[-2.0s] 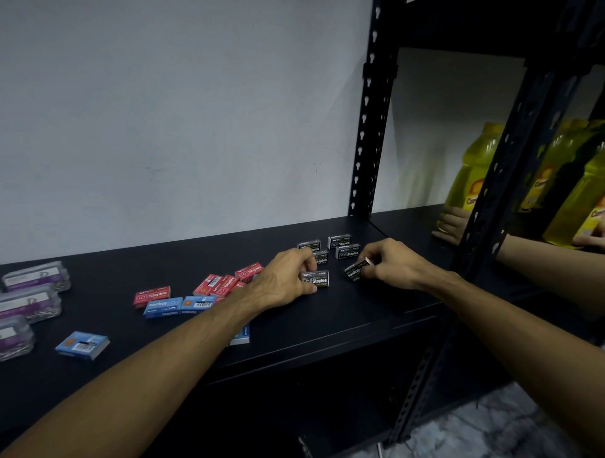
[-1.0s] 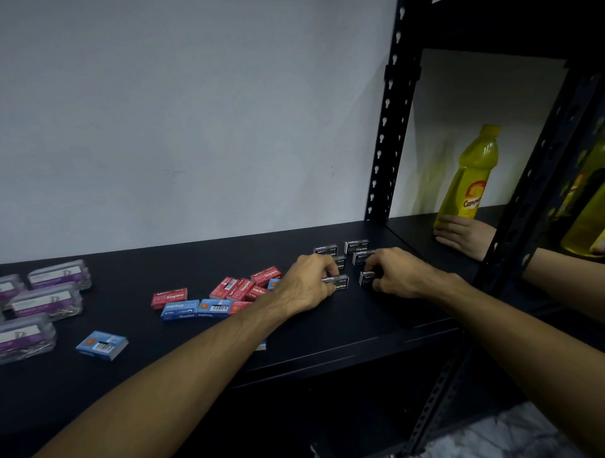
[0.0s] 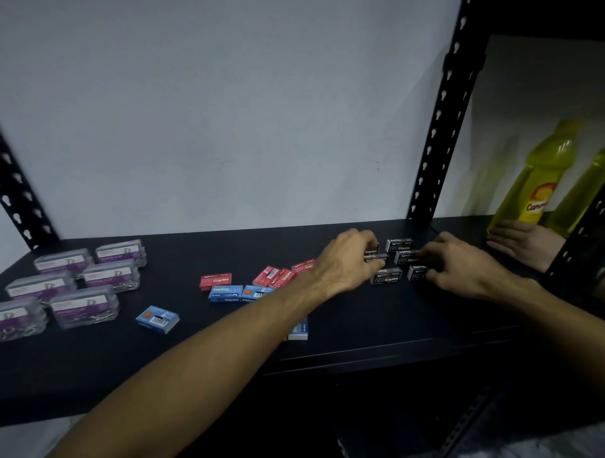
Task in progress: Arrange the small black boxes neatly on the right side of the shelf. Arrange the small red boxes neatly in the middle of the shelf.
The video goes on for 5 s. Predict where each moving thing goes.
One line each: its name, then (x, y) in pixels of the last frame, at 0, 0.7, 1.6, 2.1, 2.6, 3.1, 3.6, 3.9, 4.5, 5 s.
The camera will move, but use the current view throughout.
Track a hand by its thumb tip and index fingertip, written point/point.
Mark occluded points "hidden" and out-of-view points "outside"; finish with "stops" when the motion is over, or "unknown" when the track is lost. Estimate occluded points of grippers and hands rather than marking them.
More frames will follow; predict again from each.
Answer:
small red staples box: (281, 279) (284, 275) (289, 276) (289, 263) (297, 254) stops
small red staples box: (303, 267) (303, 267) (309, 275) (319, 259) (321, 252) stops
left hand: (384, 259)/(375, 243) (290, 279)/(285, 272) (289, 285)/(288, 274) (290, 265)/(295, 256) (297, 257)/(301, 248) (295, 257)/(298, 241) (274, 260)/(270, 249) (272, 282)/(268, 267) (260, 271)/(266, 267) (260, 266)/(267, 258)
right hand: (424, 271)/(416, 253) (311, 251)/(302, 248) (302, 277)/(307, 271) (328, 258)/(321, 253) (328, 250)/(324, 247) (329, 248)/(322, 236) (300, 274)/(305, 272) (298, 291)/(307, 290) (299, 287)/(302, 278) (301, 282)/(301, 271)

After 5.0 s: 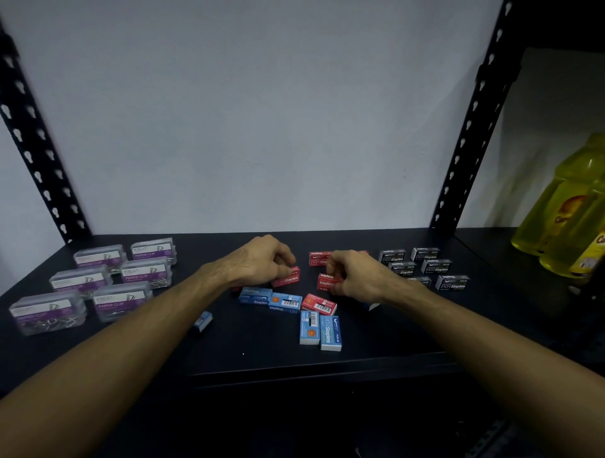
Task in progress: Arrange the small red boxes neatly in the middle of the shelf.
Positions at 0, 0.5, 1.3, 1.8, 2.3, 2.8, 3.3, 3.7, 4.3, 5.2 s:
small red staples box: (286, 277) (294, 272) (326, 272) stops
small red staples box: (328, 282) (332, 275) (360, 267) (361, 263) (353, 271) (354, 271) stops
small blue staples box: (285, 302) (285, 302) (285, 302) (285, 302) (285, 302) (285, 302) (285, 302) (290, 302) (289, 290) (291, 288)
left hand: (290, 269)/(296, 261) (294, 274)/(298, 267) (325, 272)/(329, 261) (327, 273)/(329, 261) (328, 272)/(332, 262) (317, 265)/(318, 256) (300, 274)/(301, 263) (288, 309)/(295, 291) (289, 282)/(295, 279) (288, 284)/(297, 275)
right hand: (330, 287)/(330, 276) (336, 274)/(335, 274) (361, 268)/(358, 263) (364, 270)/(358, 263) (360, 271)/(355, 271) (358, 265)/(353, 253) (363, 281)/(364, 280) (356, 292)/(368, 298) (357, 301)/(360, 288) (359, 302)/(362, 298)

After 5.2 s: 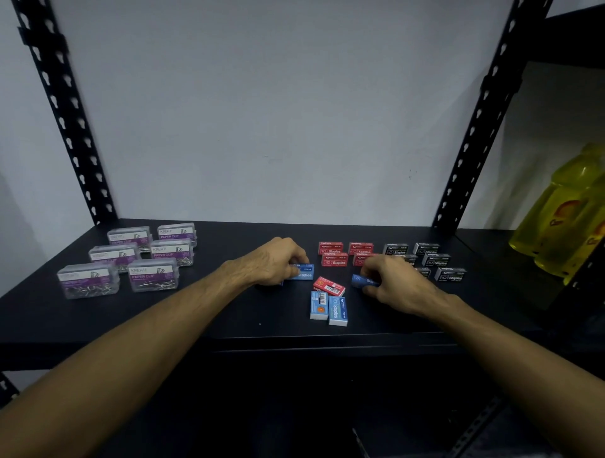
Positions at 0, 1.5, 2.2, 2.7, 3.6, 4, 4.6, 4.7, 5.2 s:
small red staples box: (258, 262) (258, 262) (258, 262) (258, 262) (268, 264) (268, 265) (273, 265) stops
small red staples box: (329, 286) (329, 286) (329, 286) (329, 286) (325, 286) (322, 284) (309, 274) (308, 273) (304, 279)
small blue staples box: (302, 272) (273, 241) (244, 243) (244, 244) (239, 242) stops
small blue staples box: (362, 281) (330, 251) (274, 245) stops
left hand: (299, 268)/(308, 261) (269, 241)/(275, 236) (238, 242)/(246, 237) (242, 244)/(250, 231) (271, 262)/(270, 261) (271, 268)/(271, 260) (272, 265)/(279, 256) stops
right hand: (364, 286)/(366, 282) (331, 255)/(334, 247) (284, 244)/(277, 239) (279, 244)/(275, 234) (316, 280)/(327, 283) (317, 283)/(324, 284) (309, 274)/(311, 268) (310, 274)/(311, 268) (308, 282)/(308, 277)

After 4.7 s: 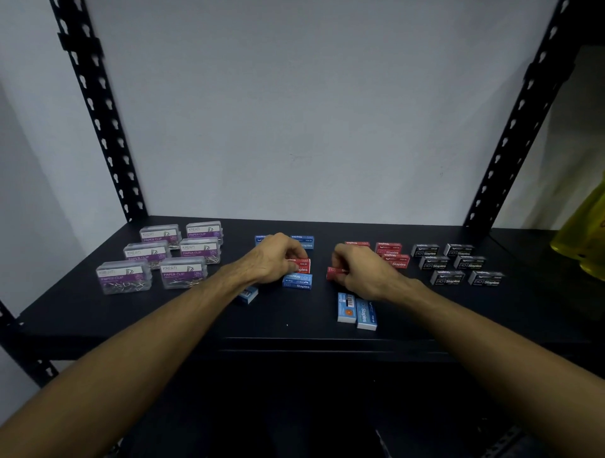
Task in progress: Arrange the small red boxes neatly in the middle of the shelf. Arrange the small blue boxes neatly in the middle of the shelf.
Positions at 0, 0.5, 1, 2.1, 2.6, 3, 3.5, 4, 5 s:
small red staples box: (300, 266) (300, 267) (298, 266) (338, 264) (374, 273) (367, 274) stops
small red staples box: (335, 274) (331, 280) (334, 280) (386, 264) (400, 274) (400, 275) (403, 275) stops
small blue staples box: (249, 295) (249, 295) (249, 295) (249, 295) (249, 295) (249, 295) (249, 295) (249, 295) (255, 284)
left hand: (298, 265)/(305, 257) (298, 265)/(305, 258) (289, 268)/(302, 257) (334, 263)/(341, 256) (367, 270)/(373, 263) (369, 267)/(370, 252) (306, 260)/(307, 252) (258, 280)/(265, 265) (258, 292)/(259, 276)
right hand: (337, 275)/(338, 269) (334, 283)/(335, 278) (343, 279)/(332, 266) (393, 263)/(388, 258) (415, 271)/(407, 271) (405, 272)/(399, 263) (353, 260)/(348, 254) (301, 276)/(299, 265) (296, 284)/(293, 272)

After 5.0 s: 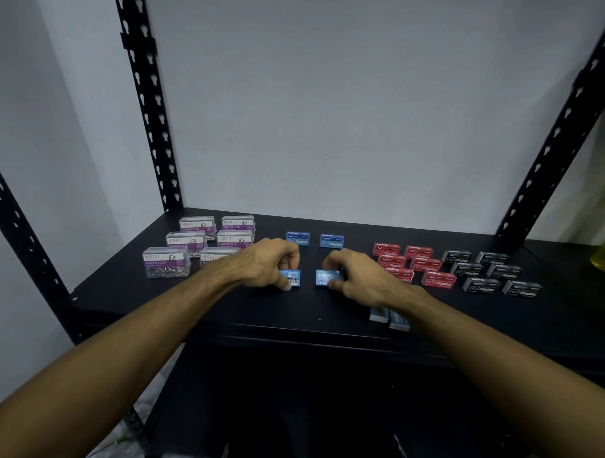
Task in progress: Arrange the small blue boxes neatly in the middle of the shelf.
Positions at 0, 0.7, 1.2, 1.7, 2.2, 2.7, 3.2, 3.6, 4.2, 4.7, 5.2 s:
small blue staples box: (289, 278) (292, 274) (292, 283) (291, 279) (292, 280) (292, 278) (290, 276) (299, 267) (303, 251) stops
small blue staples box: (327, 278) (330, 279) (330, 279) (331, 281) (332, 283) (333, 277) (331, 270) (327, 267) (326, 252) (333, 252) (333, 252)
left hand: (291, 286)/(293, 270) (293, 278)/(299, 270) (294, 289)/(300, 276) (291, 288)/(298, 271) (292, 288)/(297, 273) (293, 285)/(299, 271) (292, 281)/(296, 270) (298, 267)/(302, 260) (298, 249)/(304, 239) (303, 238)/(298, 224) (371, 271)/(368, 264)
right hand: (328, 280)/(325, 269) (328, 281)/(326, 268) (329, 282)/(326, 268) (331, 283)/(327, 270) (335, 288)/(332, 278) (335, 278)/(329, 271) (332, 277)/(337, 274) (339, 267)/(333, 267) (338, 253)/(332, 252) (342, 241)/(338, 228) (381, 261)/(378, 259)

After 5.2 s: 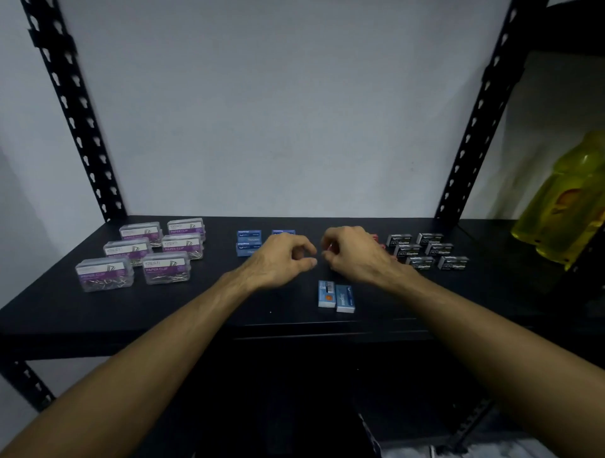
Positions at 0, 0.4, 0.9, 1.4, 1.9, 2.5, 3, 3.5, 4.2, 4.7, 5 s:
small blue staples box: (326, 294) (326, 294) (327, 298) (329, 287) (315, 279) (315, 280) (314, 280) (308, 278) (251, 263) stops
small blue staples box: (345, 298) (345, 298) (349, 299) (350, 289) (350, 285) (352, 286) (353, 286) (348, 281) (284, 264) (278, 264) (278, 263)
left hand: (316, 261)/(315, 254) (334, 280)/(334, 274) (343, 284)/(332, 280) (325, 294)/(326, 281) (316, 270)/(321, 268) (317, 271)/(320, 267) (306, 282)/(318, 272) (309, 279)/(313, 273) (244, 262)/(250, 256) (242, 263)/(247, 259) (243, 261)/(249, 254)
right hand: (326, 250)/(323, 248) (334, 285)/(345, 285) (337, 297)/(342, 287) (353, 289)/(357, 293) (353, 289)/(353, 279) (365, 291)/(353, 280) (364, 292)/(350, 281) (348, 285)/(348, 285) (293, 263)/(288, 265) (288, 261)/(280, 261) (287, 259)/(280, 261)

